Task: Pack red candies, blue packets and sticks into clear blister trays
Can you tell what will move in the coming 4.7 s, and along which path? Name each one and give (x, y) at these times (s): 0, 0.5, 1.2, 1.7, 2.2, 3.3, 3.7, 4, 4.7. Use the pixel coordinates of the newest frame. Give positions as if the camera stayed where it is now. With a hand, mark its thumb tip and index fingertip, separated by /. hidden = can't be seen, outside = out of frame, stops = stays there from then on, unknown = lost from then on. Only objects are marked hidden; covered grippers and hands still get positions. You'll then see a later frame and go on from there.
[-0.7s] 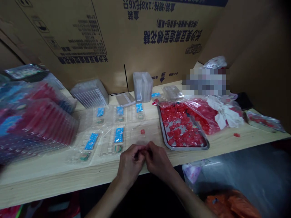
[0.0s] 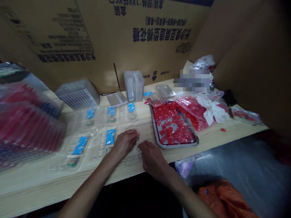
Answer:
small red candy: hidden hidden (157, 127) (132, 130) hidden hidden (136, 141) (136, 141) hidden
small red candy: hidden hidden hidden hidden hidden (146, 130) (130, 140) (136, 145) hidden
left hand: (138, 138)/(140, 140) (140, 135)/(142, 132) (159, 127)/(158, 124) (135, 131)/(135, 128) (138, 142)/(143, 143) (147, 132)/(146, 128) (131, 140)/(135, 137) (137, 148)/(141, 150) (146, 132)/(147, 132)
right hand: (147, 154)/(138, 150) (173, 129)/(171, 127) (160, 129)/(158, 126) (152, 139)/(145, 133) (147, 159)/(137, 151) (147, 134)/(146, 132) (148, 151)/(142, 152) (146, 156)/(141, 157) (155, 131)/(153, 130)

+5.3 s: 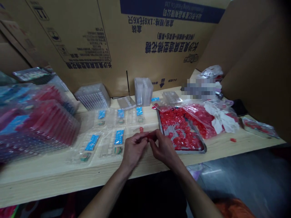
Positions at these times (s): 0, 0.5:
small red candy: (149, 137) (145, 142)
left hand: (149, 138)/(150, 133) (145, 141)/(144, 139)

